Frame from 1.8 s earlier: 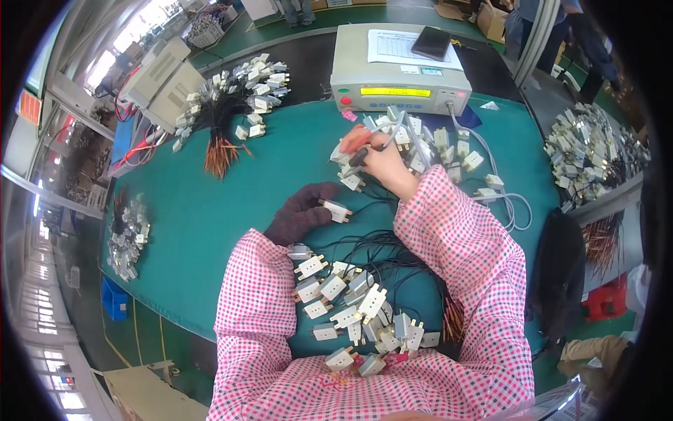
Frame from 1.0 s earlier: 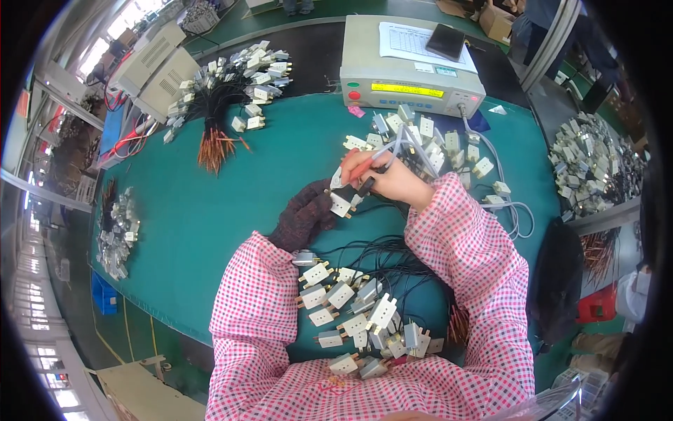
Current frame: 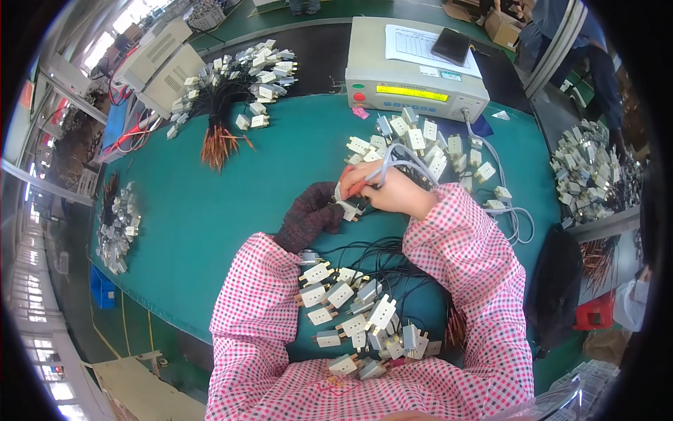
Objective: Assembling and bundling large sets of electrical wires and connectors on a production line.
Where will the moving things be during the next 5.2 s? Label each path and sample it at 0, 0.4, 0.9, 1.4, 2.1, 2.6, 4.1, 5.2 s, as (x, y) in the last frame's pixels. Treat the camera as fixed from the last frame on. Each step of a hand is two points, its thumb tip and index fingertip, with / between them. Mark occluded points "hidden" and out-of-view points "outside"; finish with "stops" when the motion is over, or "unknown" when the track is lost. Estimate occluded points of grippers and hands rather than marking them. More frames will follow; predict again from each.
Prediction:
red and black test clip probes: (356, 191) (350, 203) (350, 201) (351, 201) (348, 197) (397, 140) (370, 169) (379, 156)
white connector with black wire: hidden hidden hidden hidden hidden (362, 183) (354, 192) (347, 191)
left hand: (339, 211)/(343, 193) (341, 213)/(345, 195) (342, 210)/(345, 197) (344, 213)/(349, 194) (338, 210)/(342, 195) (357, 184)/(351, 170) (347, 195)/(354, 183) (341, 193)/(354, 177)
right hand: (367, 191)/(348, 193) (355, 202)/(342, 207) (357, 204)/(346, 208) (362, 204)/(348, 209) (361, 200)/(345, 203) (392, 143)/(384, 144) (365, 175)/(362, 179) (373, 159)/(367, 161)

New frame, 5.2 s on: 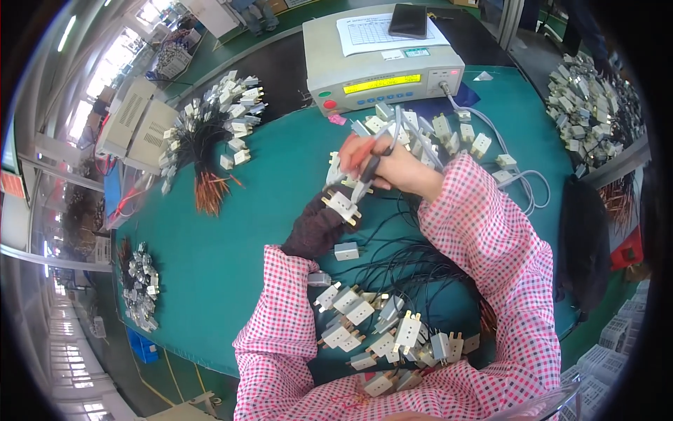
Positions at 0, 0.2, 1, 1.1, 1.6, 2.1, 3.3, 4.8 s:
red and black test clip probes: (363, 163) (364, 171) (357, 182) (357, 181) (382, 136) (373, 161) (356, 174) (371, 173)
white connector with black wire: hidden hidden hidden hidden (353, 199) (348, 204) (338, 207) hidden
left hand: (335, 211)/(346, 190) (339, 212)/(349, 186) (337, 213)/(344, 189) (335, 209)/(343, 191) (362, 210)/(357, 184) (339, 217)/(343, 186) (326, 164)/(327, 159) (353, 218)/(358, 192)
right hand: (358, 168)/(351, 172) (357, 179)/(350, 182) (355, 184)/(350, 192) (351, 182)/(348, 191) (380, 140)/(375, 141) (369, 169)/(361, 172) (355, 179)/(347, 188) (365, 185)/(358, 187)

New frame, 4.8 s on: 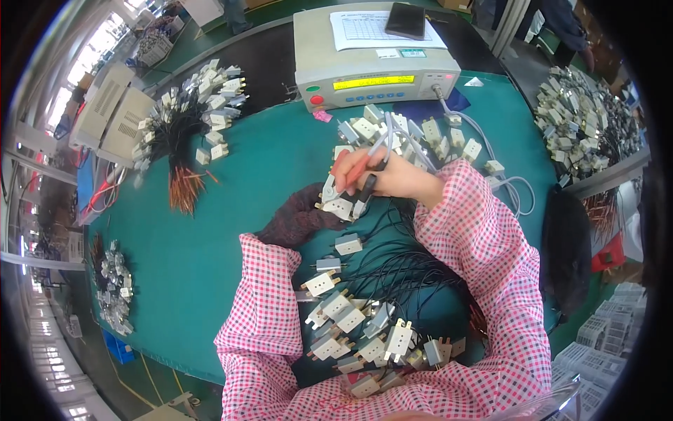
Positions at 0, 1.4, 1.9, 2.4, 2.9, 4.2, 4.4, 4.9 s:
red and black test clip probes: (361, 177) (381, 130) (372, 139) (380, 146) (376, 169) (431, 113) (394, 128) (382, 152)
white connector with black wire: (338, 207) (345, 188) hidden hidden hidden hidden hidden hidden
white connector with black wire: (348, 244) (365, 262) (347, 174) (344, 184) (350, 203) hidden hidden hidden
white connector with black wire: hidden hidden hidden hidden (404, 344) (407, 341) (378, 282) (328, 185)
left hand: (338, 222)/(343, 195) (355, 263)/(370, 254) (355, 199)/(331, 168) (340, 193)/(343, 171) (343, 211)/(355, 186) (377, 338)/(401, 331) (345, 177)/(330, 153) (331, 190)/(337, 170)
right hand: (354, 189)/(346, 190) (375, 125)/(372, 128) (362, 143)/(356, 145) (368, 159)/(371, 154) (368, 177)/(362, 180) (427, 117)/(428, 118) (384, 131)/(377, 128) (380, 158)/(378, 164)

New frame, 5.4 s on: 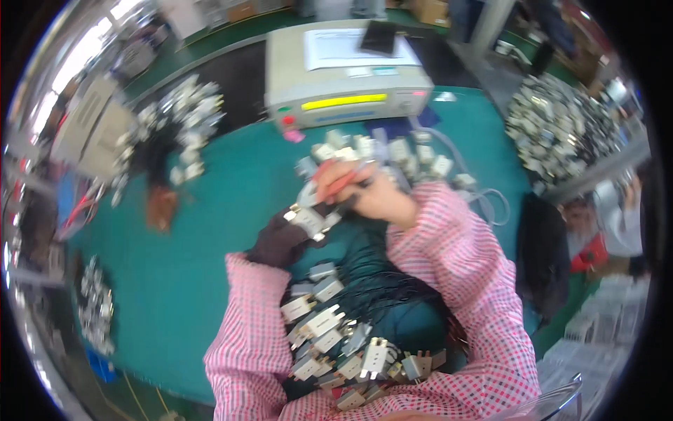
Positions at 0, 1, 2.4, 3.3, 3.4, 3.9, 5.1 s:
red and black test clip probes: (339, 194) (350, 151) (315, 184) (312, 185) (311, 182) (360, 137) (320, 215)
white connector with black wire: (309, 221) (286, 188) hidden hidden hidden hidden hidden
left hand: (293, 209)/(309, 187) (317, 305)/(330, 288) (287, 205)/(291, 176) (283, 207)/(292, 178) (275, 196)/(292, 177) (276, 241)/(281, 235) (296, 249)/(303, 220)
right hand: (333, 194)/(323, 195) (344, 167)/(339, 158) (315, 182)/(303, 184) (307, 183)/(298, 188) (309, 179)/(301, 183) (355, 133)/(350, 129) (327, 212)/(310, 219)

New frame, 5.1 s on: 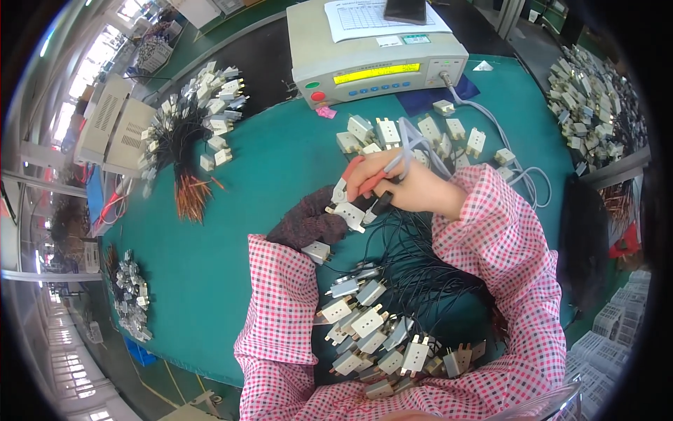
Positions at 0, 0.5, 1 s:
red and black test clip probes: (369, 194) (365, 191) (355, 181)
white connector with black wire: (349, 216) (349, 214) (340, 205)
left hand: (341, 228)/(349, 197) (343, 221)/(351, 195) (324, 206)/(339, 182)
right hand: (376, 190)/(358, 198) (365, 194)/(352, 202) (366, 178)/(354, 182)

